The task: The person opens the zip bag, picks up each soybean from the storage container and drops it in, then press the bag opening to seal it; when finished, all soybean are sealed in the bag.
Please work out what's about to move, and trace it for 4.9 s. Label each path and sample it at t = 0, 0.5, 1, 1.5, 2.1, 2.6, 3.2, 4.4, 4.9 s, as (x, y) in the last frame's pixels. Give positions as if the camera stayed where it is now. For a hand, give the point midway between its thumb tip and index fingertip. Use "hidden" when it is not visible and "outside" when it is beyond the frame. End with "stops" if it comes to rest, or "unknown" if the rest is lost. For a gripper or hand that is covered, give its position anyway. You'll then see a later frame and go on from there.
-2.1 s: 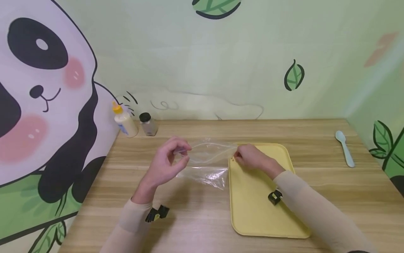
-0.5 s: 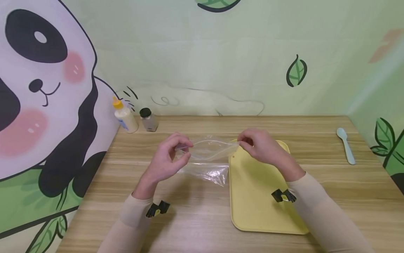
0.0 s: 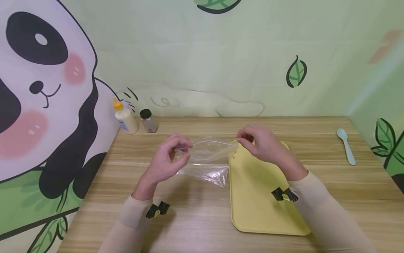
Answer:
small yellow soybean: (237, 138) (234, 134) (224, 136) (217, 141) (214, 143) hidden hidden hidden hidden
right hand: (234, 139) (230, 136) (222, 139) (215, 141) (212, 142) (213, 140) (221, 138) (228, 148) (227, 152)

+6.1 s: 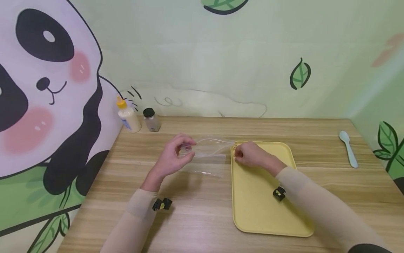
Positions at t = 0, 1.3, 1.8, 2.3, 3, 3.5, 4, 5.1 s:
small yellow soybean: hidden (236, 156) (238, 148) (238, 142) (232, 137) (226, 136) (220, 139) hidden
right hand: (231, 156) (231, 156) (234, 149) (235, 143) (228, 137) (223, 138) (217, 140) (222, 136)

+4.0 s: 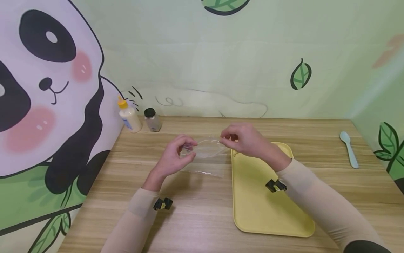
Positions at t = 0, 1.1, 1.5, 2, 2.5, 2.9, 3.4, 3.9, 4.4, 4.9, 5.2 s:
right hand: (218, 140) (223, 136) (226, 136) (230, 141) (230, 147) (230, 150) (231, 152) (230, 154) (229, 154) (231, 153) (232, 152)

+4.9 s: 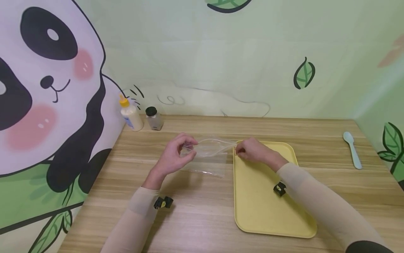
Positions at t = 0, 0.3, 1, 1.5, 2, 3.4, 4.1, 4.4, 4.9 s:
small yellow soybean: hidden (239, 152) (240, 145) (239, 139) (237, 136) (222, 138) hidden hidden hidden
right hand: (233, 153) (234, 151) (235, 145) (235, 140) (232, 137) (219, 139) (222, 138) (226, 136) (230, 138)

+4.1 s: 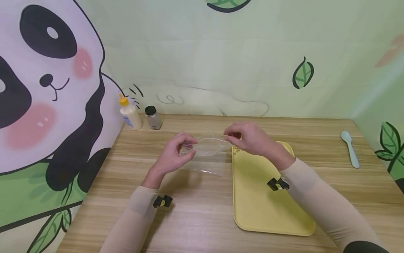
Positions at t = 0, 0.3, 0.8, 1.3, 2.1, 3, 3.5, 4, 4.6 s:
right hand: (221, 137) (225, 135) (229, 137) (230, 146) (230, 151) (230, 154) (230, 153) (231, 149) (233, 144)

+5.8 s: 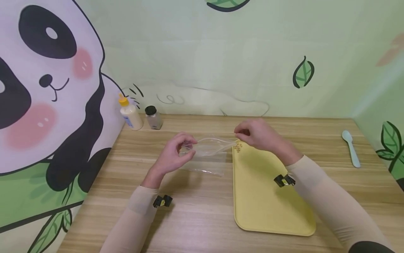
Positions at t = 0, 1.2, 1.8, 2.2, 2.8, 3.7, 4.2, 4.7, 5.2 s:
small yellow soybean: (235, 134) (220, 138) hidden hidden hidden hidden hidden hidden hidden
right hand: (231, 134) (217, 139) (218, 139) (220, 138) (228, 134) (232, 146) (233, 151) stops

